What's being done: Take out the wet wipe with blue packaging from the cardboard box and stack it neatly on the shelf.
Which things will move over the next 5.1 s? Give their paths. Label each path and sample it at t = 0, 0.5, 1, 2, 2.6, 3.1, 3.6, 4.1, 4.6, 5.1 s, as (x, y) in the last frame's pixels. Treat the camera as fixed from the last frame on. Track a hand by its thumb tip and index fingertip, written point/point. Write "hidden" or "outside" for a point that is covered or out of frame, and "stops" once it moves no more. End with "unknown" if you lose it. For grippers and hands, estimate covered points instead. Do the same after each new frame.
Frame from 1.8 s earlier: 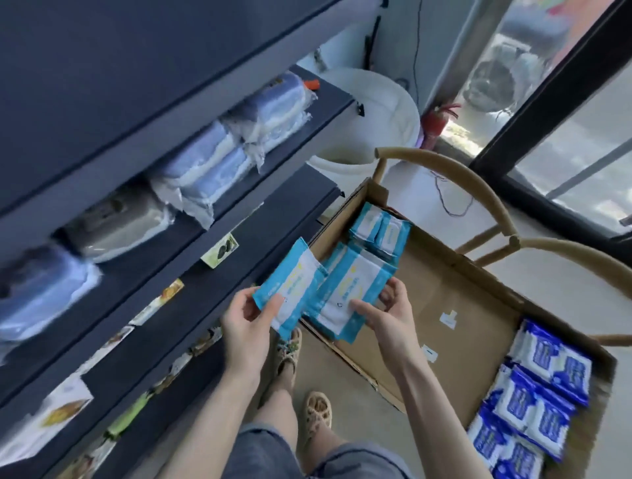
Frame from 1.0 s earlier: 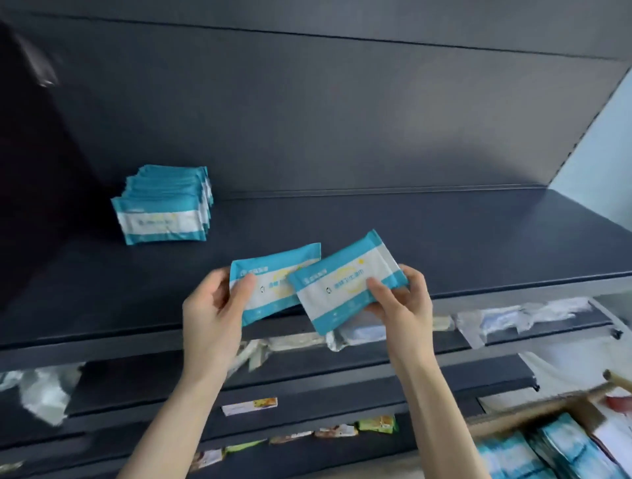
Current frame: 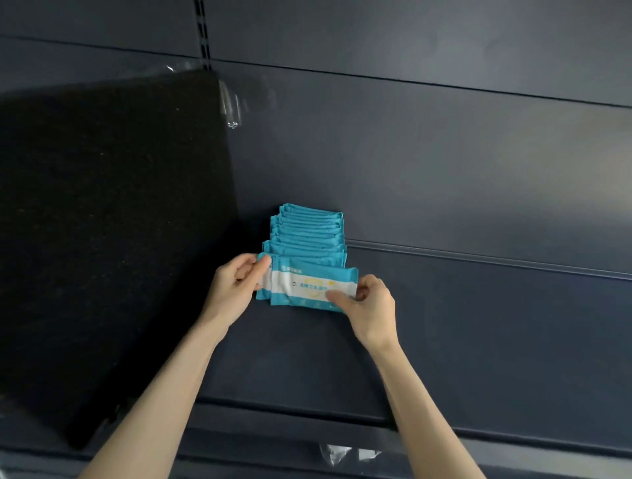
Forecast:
teal wet wipe pack: (314, 283) (292, 279) (293, 278) (289, 280) (292, 279) (299, 281) (293, 280) (292, 280) (289, 279) (282, 288)
left hand: (268, 258)/(270, 261) (277, 278)/(269, 265) (283, 277)/(266, 236) (279, 281)/(279, 249) (281, 281)/(279, 234) (287, 282)/(282, 233) (281, 283)/(281, 239) (280, 286)/(273, 235) (276, 281)/(263, 228) (388, 298)/(391, 272)
right hand: (329, 290)/(349, 291) (312, 292)/(340, 245) (315, 293)/(337, 245) (310, 293)/(336, 244) (311, 298)/(332, 245) (317, 298)/(340, 244) (313, 300)/(329, 239) (312, 298)/(337, 234) (310, 291)/(342, 237) (460, 332)/(475, 309)

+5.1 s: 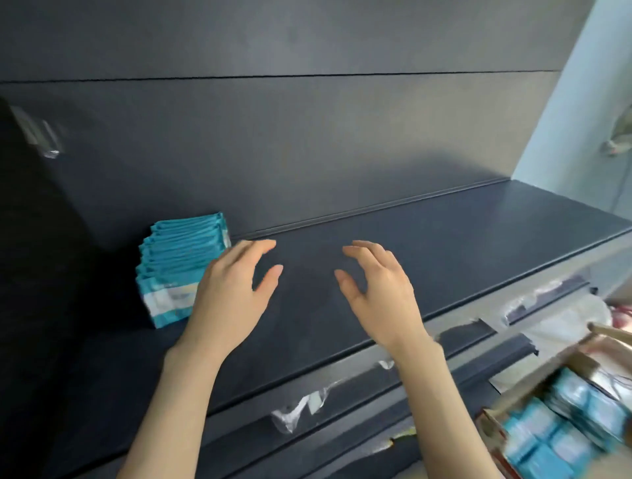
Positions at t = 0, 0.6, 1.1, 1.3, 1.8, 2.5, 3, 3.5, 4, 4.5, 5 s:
teal wet wipe pack: (570, 390) (570, 390) (570, 390) (570, 390) (570, 390) (576, 386) (577, 391) (570, 445) (518, 441) (312, 415) (177, 318)
teal wet wipe pack: (604, 413) (604, 413) (604, 413) (604, 413) (604, 413) (606, 407) outside outside (590, 414) (395, 359) (249, 296)
left hand: (277, 267)/(273, 245) outside outside (621, 393)/(619, 387) (582, 386)/(573, 378) (572, 388)/(563, 382) (583, 403)/(575, 391) (574, 449)/(563, 445) (525, 455)/(506, 434) (304, 412)/(297, 397) (175, 318)/(168, 300)
right hand: (339, 270)/(344, 248) outside outside outside (622, 405)/(622, 405) (602, 409)/(614, 414) outside outside (591, 418)/(597, 405) (410, 345)/(416, 350) (267, 298)/(273, 286)

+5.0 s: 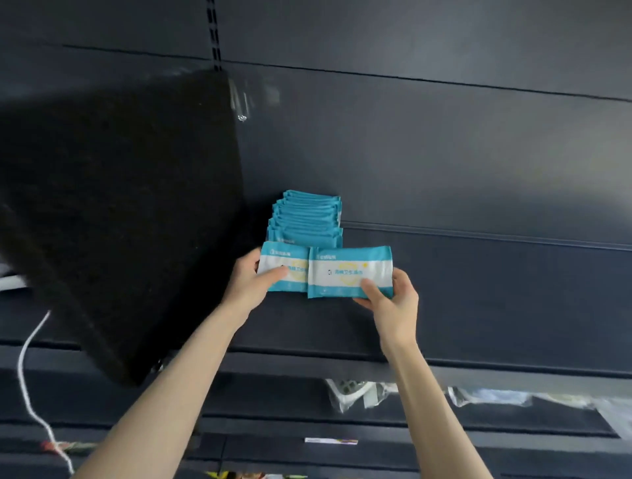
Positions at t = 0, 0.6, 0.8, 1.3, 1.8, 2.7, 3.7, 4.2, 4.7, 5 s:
teal wet wipe pack: (351, 272) (303, 262) (299, 263) (301, 262) (298, 261) (394, 298) stops
left hand: (287, 268)/(287, 251) (291, 269)/(286, 246) (286, 269)/(278, 247) (292, 267)/(268, 229) (288, 265)/(275, 235) outside outside outside outside outside
right hand: (364, 280)/(372, 272) (317, 267)/(341, 271) (309, 270)/(343, 242) (315, 271)/(341, 232) (312, 267)/(339, 234) outside outside outside outside outside

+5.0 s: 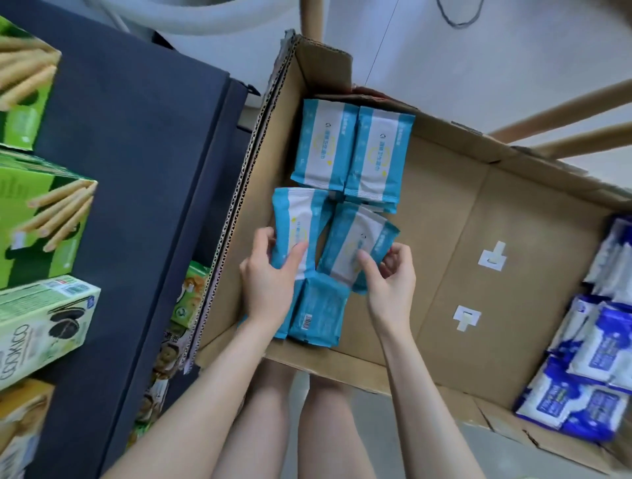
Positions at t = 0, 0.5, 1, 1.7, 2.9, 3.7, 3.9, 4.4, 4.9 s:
teal wet wipe pack: (299, 231) (238, 478) hidden hidden hidden hidden hidden hidden hidden
teal wet wipe pack: (357, 247) (356, 447) hidden hidden hidden hidden hidden hidden hidden
left hand: (303, 241)/(286, 238) outside unknown
right hand: (360, 250)/(374, 252) outside/(375, 427) unknown

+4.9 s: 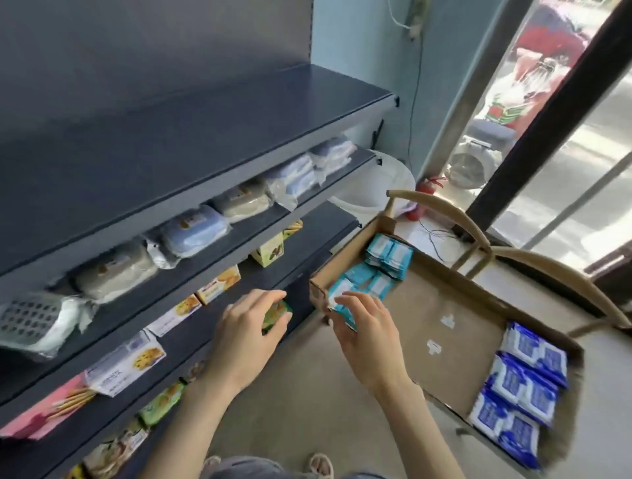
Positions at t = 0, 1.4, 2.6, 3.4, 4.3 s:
teal wet wipe pack: (341, 291) (341, 291) (353, 272) (343, 260) outside
teal wet wipe pack: (359, 304) (359, 304) (372, 286) (367, 255) (20, 142)
left hand: (291, 312)/(285, 296) (348, 290)/(340, 282) (354, 268)/(352, 269) (343, 254)/(342, 256) outside
right hand: (334, 313)/(335, 301) (371, 288)/(375, 287) (373, 281)/(372, 282) (369, 245)/(354, 250) outside/(11, 111)

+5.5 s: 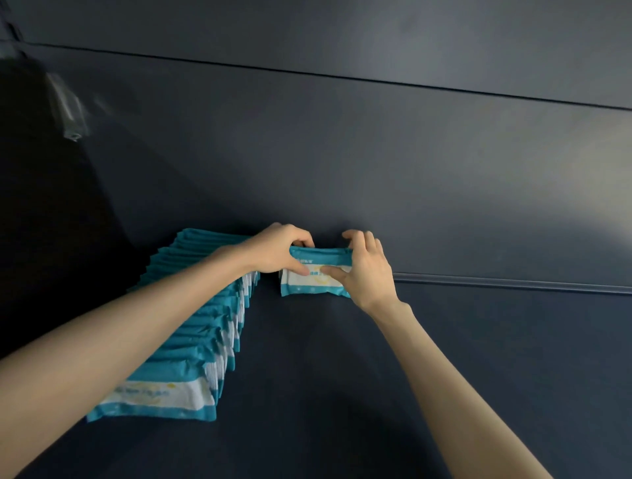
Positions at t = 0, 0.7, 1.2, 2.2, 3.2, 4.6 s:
teal wet wipe pack: (318, 273) (317, 265) (342, 271) hidden hidden hidden
left hand: (310, 273)/(313, 255) (304, 251)/(298, 236) (345, 246)/(345, 224) outside outside outside
right hand: (324, 262)/(344, 234) (332, 263)/(345, 238) (391, 264)/(399, 244) outside outside outside

